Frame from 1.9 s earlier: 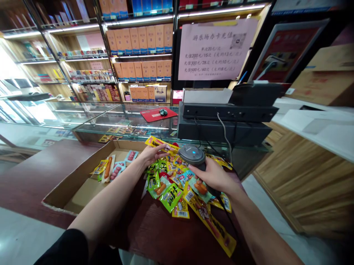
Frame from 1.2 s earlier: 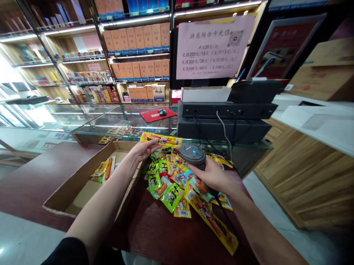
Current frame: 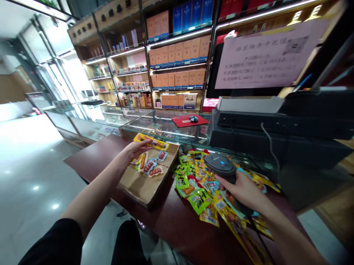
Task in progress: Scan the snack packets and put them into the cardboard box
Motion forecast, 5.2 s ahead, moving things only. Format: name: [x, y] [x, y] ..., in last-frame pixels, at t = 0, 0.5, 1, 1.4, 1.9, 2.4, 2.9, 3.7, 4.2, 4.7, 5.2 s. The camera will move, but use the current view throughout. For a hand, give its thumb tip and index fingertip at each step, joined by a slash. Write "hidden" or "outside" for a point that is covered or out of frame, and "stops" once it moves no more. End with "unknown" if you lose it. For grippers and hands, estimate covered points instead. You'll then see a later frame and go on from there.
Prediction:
handheld barcode scanner: [222, 169] [219, 169] [239, 163] [256, 160] [254, 161] [230, 166] [219, 171] [218, 172] [219, 172] [215, 173] [226, 168]
long yellow sausage packet: [152, 141] [140, 146] [168, 155] stops
small yellow snack packet: hidden hidden hidden hidden [205, 159] [196, 161] [189, 158] [190, 160] [189, 158] [153, 145] [152, 164]
left hand: [151, 141]/[150, 141] [140, 141]/[139, 138] [182, 146]/[180, 140] [213, 167]/[213, 162] [211, 175]/[212, 167] [199, 162]/[197, 161] [191, 156]/[187, 154] [192, 158]/[187, 156] [190, 156]/[185, 153] [151, 138]/[148, 138] [170, 142]/[168, 143]
right hand: [216, 176]/[217, 174] [213, 177]/[215, 177] [230, 170]/[231, 170] [244, 167]/[242, 169] [244, 169]/[244, 171] [224, 174]/[223, 169] [214, 179]/[212, 172] [215, 180]/[213, 177] [215, 179]/[213, 175] [211, 181]/[209, 173] [220, 176]/[218, 173]

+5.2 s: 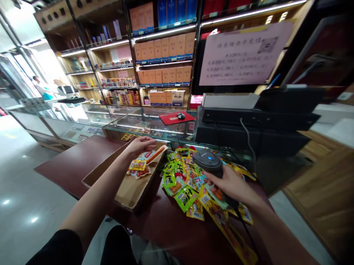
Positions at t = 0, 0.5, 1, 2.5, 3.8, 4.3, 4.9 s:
handheld barcode scanner: [210, 163] [220, 160] [221, 159] [209, 165] [204, 168] [207, 166] [208, 184]
small yellow snack packet: hidden [193, 156] [193, 157] [186, 154] [157, 142] [137, 165] [137, 165]
left hand: [156, 141]/[154, 141] [191, 151]/[187, 151] [195, 159]/[193, 156] [187, 154]/[179, 152] [159, 142]/[154, 141] [148, 142]/[146, 143] [167, 172]/[175, 171]
right hand: [204, 172]/[203, 169] [214, 168]/[216, 168] [215, 168]/[217, 168] [205, 174]/[206, 173] [201, 176]/[201, 174] [202, 175]/[204, 174] [202, 194]/[204, 191]

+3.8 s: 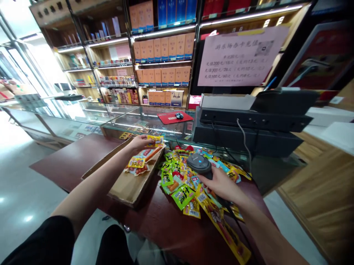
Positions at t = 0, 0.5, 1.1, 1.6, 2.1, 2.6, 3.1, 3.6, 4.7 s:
handheld barcode scanner: [201, 166] [204, 165] [204, 182] [201, 179] [186, 160] [187, 159] [187, 159] [176, 157] [205, 163]
small yellow snack packet: [155, 141] [134, 163] [134, 163] hidden hidden hidden hidden hidden hidden
green snack packet: hidden hidden [173, 161] [180, 155] [178, 144] [178, 144] [178, 144] [146, 138] [142, 151]
left hand: [156, 141]/[152, 140] [146, 140]/[143, 142] [164, 170]/[172, 170] [180, 153]/[175, 149] [173, 141]/[171, 141] [173, 141]/[172, 141] [173, 141]/[171, 141] [138, 133]/[138, 134] [183, 156]/[183, 154]
right hand: [197, 175]/[198, 173] [199, 174]/[200, 173] [198, 192]/[200, 189] [195, 187]/[195, 183] [179, 166]/[182, 164] [181, 165]/[183, 163] [181, 166]/[183, 163] [170, 164]/[173, 166] [197, 169]/[200, 170]

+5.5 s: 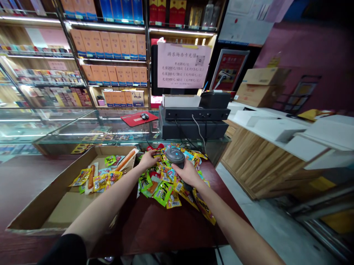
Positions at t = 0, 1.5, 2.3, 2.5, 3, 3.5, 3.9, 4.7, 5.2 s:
handheld barcode scanner: [176, 158] [165, 158] [166, 158] [165, 158] [145, 163] [169, 158] [187, 158] [181, 160] [170, 166]
small yellow snack packet: [158, 152] [149, 150] [147, 148] [130, 144] [85, 170] hidden hidden hidden hidden
small yellow snack packet: hidden hidden hidden hidden hidden hidden hidden [159, 163] [152, 153]
left hand: [161, 158]/[158, 153] [149, 147]/[146, 147] [146, 145]/[142, 146] [130, 144]/[125, 144] [85, 161]/[84, 162] [138, 153]/[136, 153] [167, 160]/[164, 160] [161, 169]/[158, 167] [152, 152]/[147, 151]
right hand: [172, 165]/[174, 166] [161, 165]/[162, 165] [162, 166]/[163, 165] [160, 166]/[163, 166] [141, 170]/[145, 173] [164, 166]/[165, 166] [181, 165]/[183, 163] [177, 167]/[179, 170] [165, 173]/[167, 172]

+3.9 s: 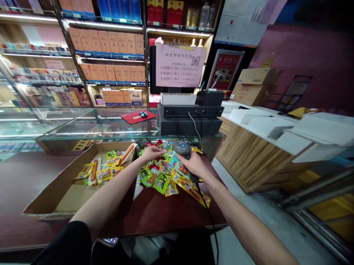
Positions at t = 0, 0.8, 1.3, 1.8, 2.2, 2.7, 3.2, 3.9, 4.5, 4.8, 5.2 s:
handheld barcode scanner: [183, 150] [178, 152] [168, 158] [168, 156] [168, 156] [167, 155] [168, 153] [170, 152] [189, 154] [185, 155] [175, 155]
small yellow snack packet: hidden [158, 156] [152, 147] [152, 148] [153, 148] [142, 143] [85, 156] hidden hidden hidden hidden
light blue snack packet: hidden hidden hidden hidden hidden hidden hidden hidden [173, 160] [170, 162] [153, 149]
left hand: [165, 153]/[163, 153] [160, 162]/[157, 160] [151, 146]/[146, 146] [152, 147]/[147, 146] [152, 147]/[147, 146] [141, 143]/[136, 143] [85, 151]/[84, 153] [148, 142]/[146, 143] [173, 167]/[169, 162] [170, 169]/[170, 167] [159, 154]/[156, 153]
right hand: [179, 156]/[180, 155] [175, 158]/[177, 161] [164, 164]/[165, 164] stops

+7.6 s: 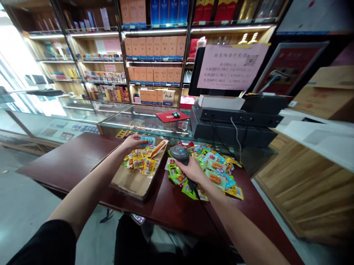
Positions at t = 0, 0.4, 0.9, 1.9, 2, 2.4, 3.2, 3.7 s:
handheld barcode scanner: [180, 155] [182, 154] [220, 160] [227, 166] [227, 166] [206, 167] stops
green snack packet: hidden hidden hidden [204, 156] [198, 152] [192, 150] stops
left hand: [149, 140]/[143, 140] [152, 136]/[149, 141] [204, 151]/[197, 154] [205, 163]/[205, 160] [200, 158]/[198, 155] [191, 150]/[186, 148] stops
right hand: [176, 161]/[178, 163] [177, 161]/[179, 162] [215, 166]/[216, 167] unknown

